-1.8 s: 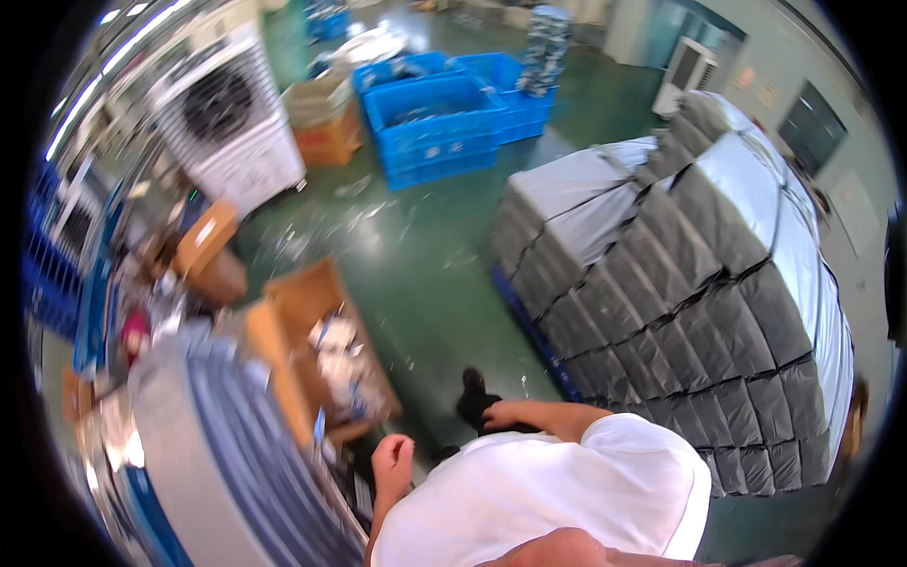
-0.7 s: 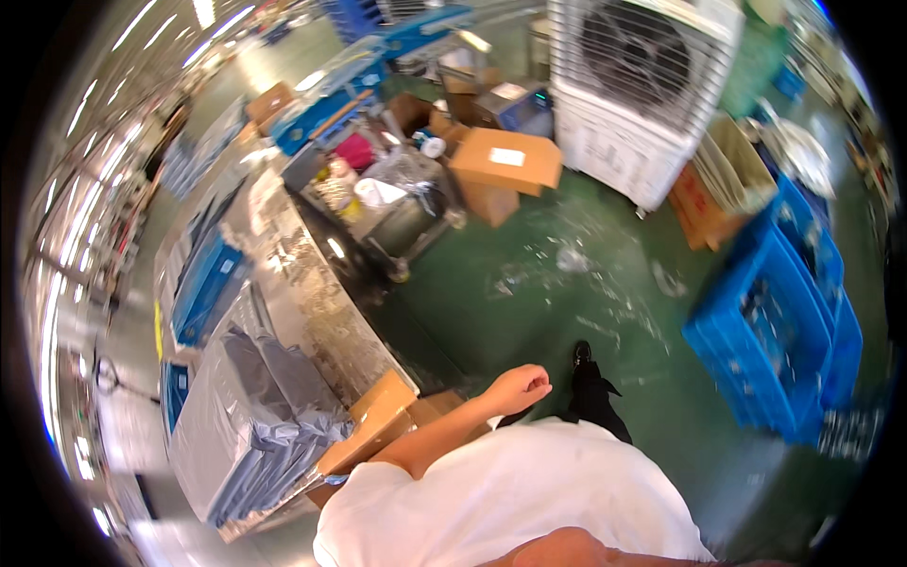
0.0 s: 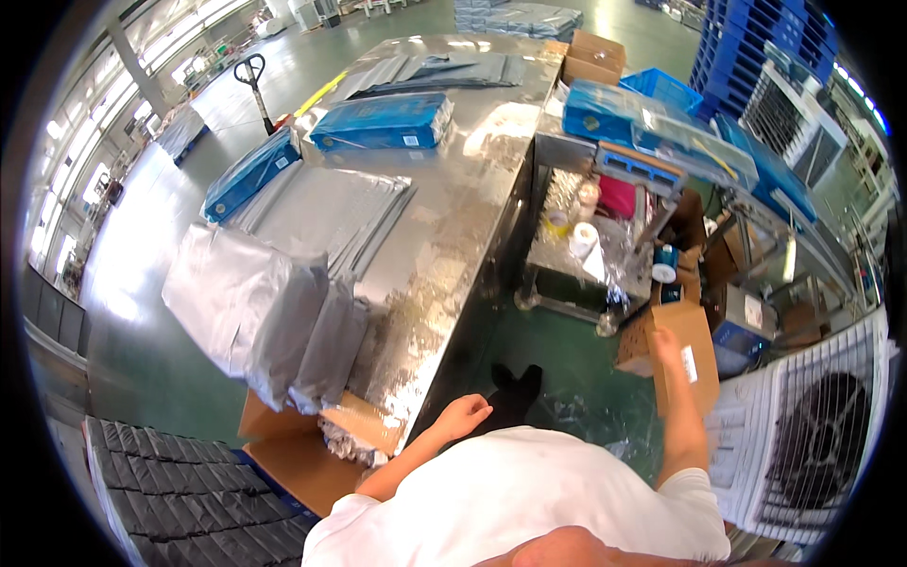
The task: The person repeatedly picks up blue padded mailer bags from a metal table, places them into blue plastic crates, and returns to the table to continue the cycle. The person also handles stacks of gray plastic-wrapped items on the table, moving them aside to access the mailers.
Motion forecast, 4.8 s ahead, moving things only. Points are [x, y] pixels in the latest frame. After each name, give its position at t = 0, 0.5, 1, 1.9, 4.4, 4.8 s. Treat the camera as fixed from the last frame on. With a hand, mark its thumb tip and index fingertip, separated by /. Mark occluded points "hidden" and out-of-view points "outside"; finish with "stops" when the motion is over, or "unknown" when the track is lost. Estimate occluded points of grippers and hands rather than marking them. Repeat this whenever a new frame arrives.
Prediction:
blue Manhua tissue pack: [645, 130] [645, 130] [631, 119] [381, 91] [363, 81] [363, 81]
blue Manhua tissue pack: [765, 170] [765, 170] [765, 170] [765, 170] [407, 1] [325, 132]
left hand: [491, 410]/[484, 410] [455, 295]/[453, 300] [451, 253]/[452, 260] [374, 115]/[359, 139] [402, 135]/[352, 104] [351, 215]/[319, 210]
right hand: [655, 337]/[658, 329] [543, 167]/[543, 156] [572, 120]/[577, 117] [383, 95]/[386, 81] outside outside/[310, 19]

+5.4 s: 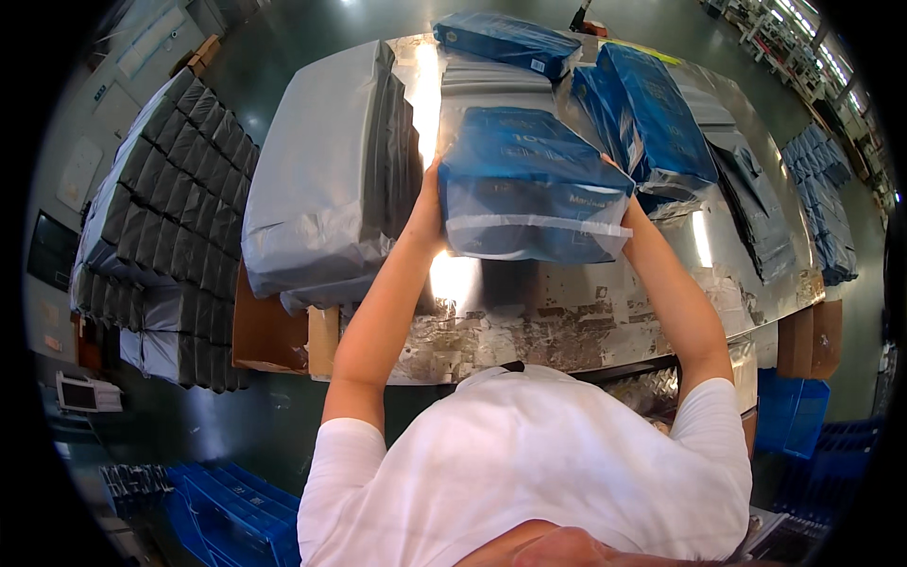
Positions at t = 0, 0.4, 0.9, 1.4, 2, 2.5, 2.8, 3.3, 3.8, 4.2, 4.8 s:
blue Manhua tissue pack: [530, 181] [527, 186] [518, 177] [558, 214] [606, 242] [599, 239] [582, 235] [539, 207] [363, 331] outside [162, 528]
left hand: [437, 155]/[481, 162] [434, 168]/[474, 170] [422, 188]/[453, 183] [460, 246]/[474, 253] [481, 259]/[488, 259] [475, 257]/[486, 257] [472, 262]/[477, 257] [510, 295]/[491, 242] [461, 448]/[371, 385] [297, 558]/[241, 555] [209, 534]/[194, 531]
right hand: [601, 152]/[570, 162] [600, 160]/[570, 164] [597, 177]/[567, 180] [601, 235]/[573, 237] [569, 325]/[557, 325] [563, 331]/[556, 331] [548, 348]/[541, 355] [577, 258]/[548, 261] [530, 254]/[496, 246] [299, 449]/[277, 422] [207, 478]/[208, 464]

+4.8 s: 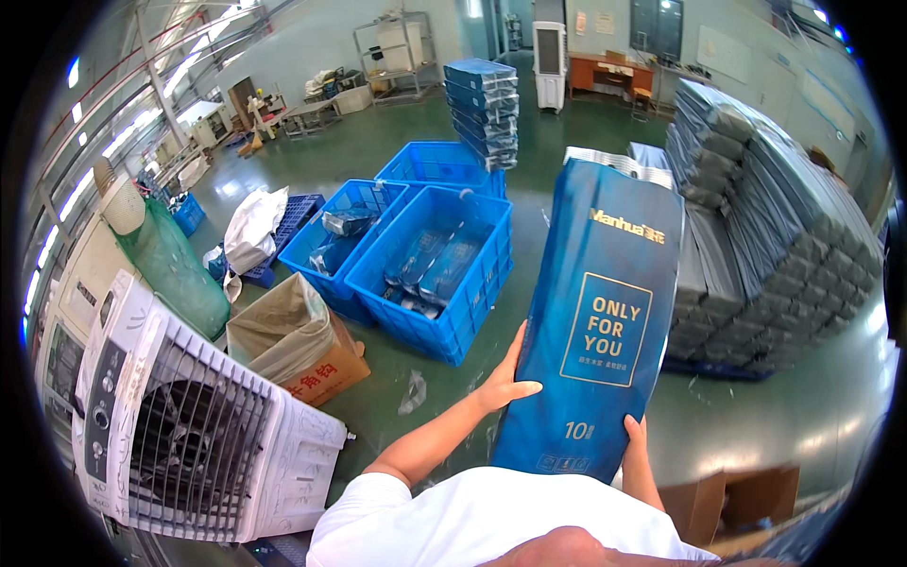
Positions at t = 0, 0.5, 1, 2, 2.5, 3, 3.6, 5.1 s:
blue Manhua tissue pack: [595, 323] [534, 144] [507, 75] [474, 70] [470, 59] hidden hidden hidden
left hand: [540, 387]/[527, 322] [514, 202]/[497, 182] [497, 98]/[483, 89] [462, 93]/[459, 98] [556, 295]/[552, 307] [564, 340]/[562, 350] [611, 498]/[608, 500] unknown
right hand: [629, 417]/[626, 392] [591, 218]/[589, 213] [551, 104]/[550, 101] [521, 81]/[514, 87] [519, 197]/[521, 202] [466, 279]/[465, 282] [467, 545]/[464, 548] unknown

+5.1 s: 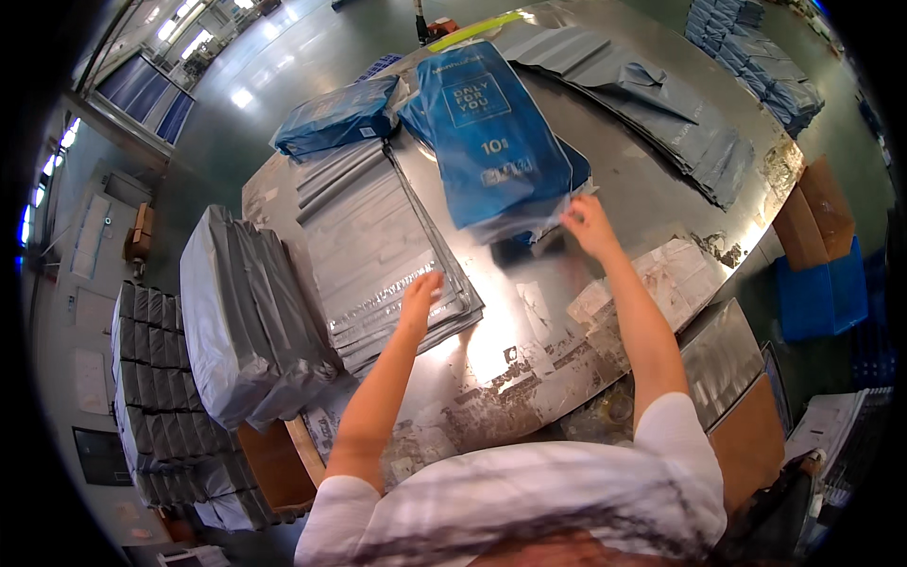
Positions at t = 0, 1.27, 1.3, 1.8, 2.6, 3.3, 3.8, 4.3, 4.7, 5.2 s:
blue Manhua tissue pack: [490, 139] [443, 379] [439, 382] [442, 369] [442, 369] hidden hidden hidden hidden hidden
gray plastic mailer bag: [383, 252] [383, 252] [383, 252] [363, 244] [369, 230] [402, 321] [398, 334] [397, 349] [400, 353] [384, 359]
left hand: [432, 280]/[439, 276] [408, 448]/[410, 431] [392, 433]/[395, 420] [345, 310]/[344, 300] [355, 325]/[358, 327] [393, 437]/[394, 438] [404, 457]/[407, 464] [401, 460]/[408, 466] [378, 463]/[383, 456] [365, 451]/[368, 447]
right hand: [563, 223]/[570, 220] [473, 417]/[477, 379] [473, 409]/[476, 379] [434, 247]/[430, 237] [442, 274]/[449, 271] [510, 390]/[518, 388] [441, 434]/[444, 425] [406, 450]/[407, 450] [595, 471]/[596, 461] [491, 420]/[493, 417]

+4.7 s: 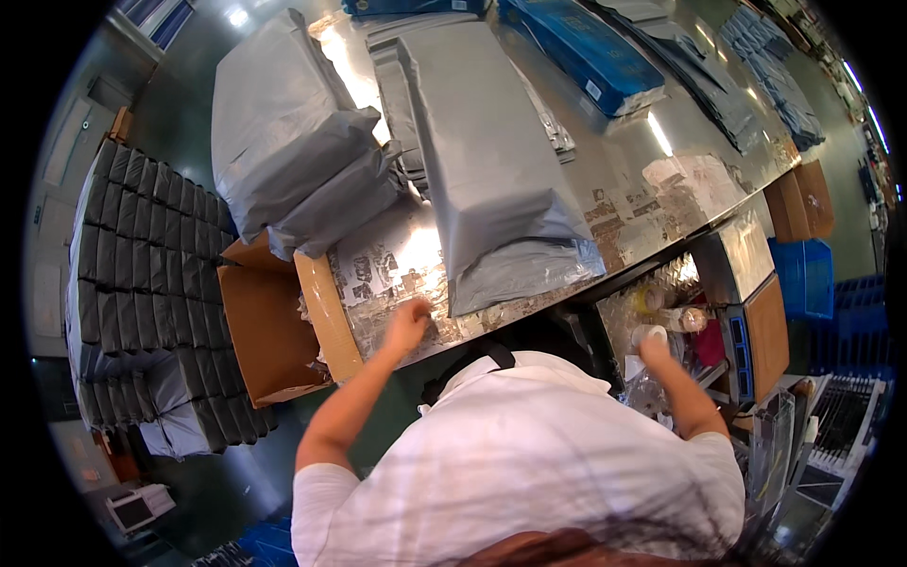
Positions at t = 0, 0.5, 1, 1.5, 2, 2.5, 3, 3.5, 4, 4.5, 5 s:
blue Manhua tissue pack: [584, 47] [584, 47] [584, 47] [584, 47] [584, 47] [584, 47] [579, 50] [595, 118] [614, 114] [520, 108] [499, 139]
gray plastic mailer bag: [489, 173] [485, 165] [483, 188] [485, 179] [233, 74] [230, 112] stops
left hand: [425, 317]/[433, 306] [428, 285]/[436, 276] [435, 295]/[435, 313] [442, 243]/[428, 217] [135, 145]/[171, 116] [275, 295]/[280, 293] [482, 257]/[482, 259] [543, 160]/[546, 169] [586, 98]/[585, 111] [459, 113]/[470, 122] [430, 154]/[440, 151]
right hand: [640, 347]/[640, 337] [590, 242]/[591, 240] [568, 264]/[573, 275] [569, 234]/[553, 219] [301, 5]/[298, 4] [488, 139]/[486, 146] [617, 115]/[621, 123] [619, 203]/[619, 203] [674, 117]/[651, 125] [604, 98]/[585, 89] [620, 169]/[609, 161]

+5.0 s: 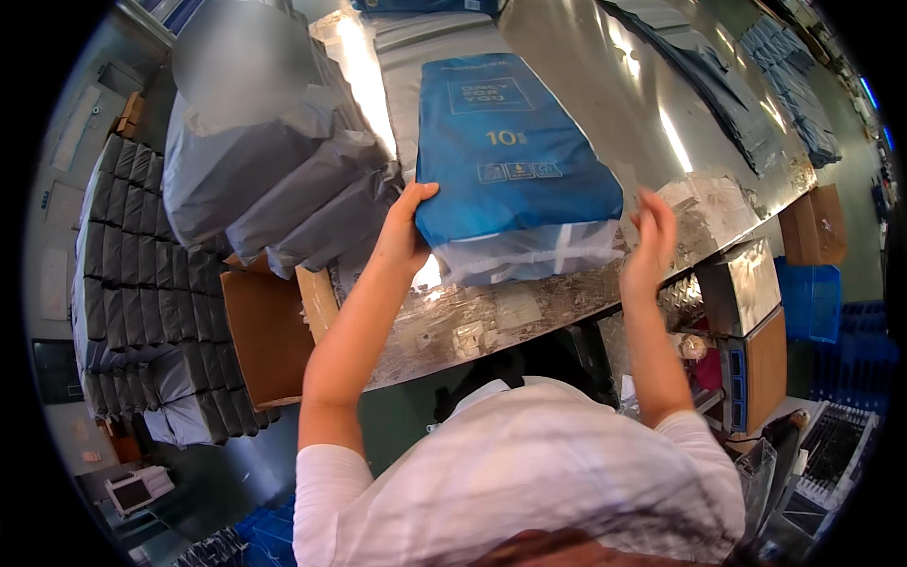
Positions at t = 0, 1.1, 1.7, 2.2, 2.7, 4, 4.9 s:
blue Manhua tissue pack: [510, 160] [516, 172] [514, 172] [508, 175] [506, 187] [202, 473] [172, 537]
left hand: [432, 185]/[446, 176] [444, 194]/[457, 185] [442, 190]/[460, 190] [440, 198]/[448, 185] [464, 266]/[445, 216] outside [231, 566]/outside
right hand: [634, 212]/[624, 201] [561, 277]/[552, 275] [555, 278]/[551, 280] [538, 301]/[536, 307] [603, 257]/[583, 258] [258, 495]/[246, 483] [179, 526]/[181, 527]

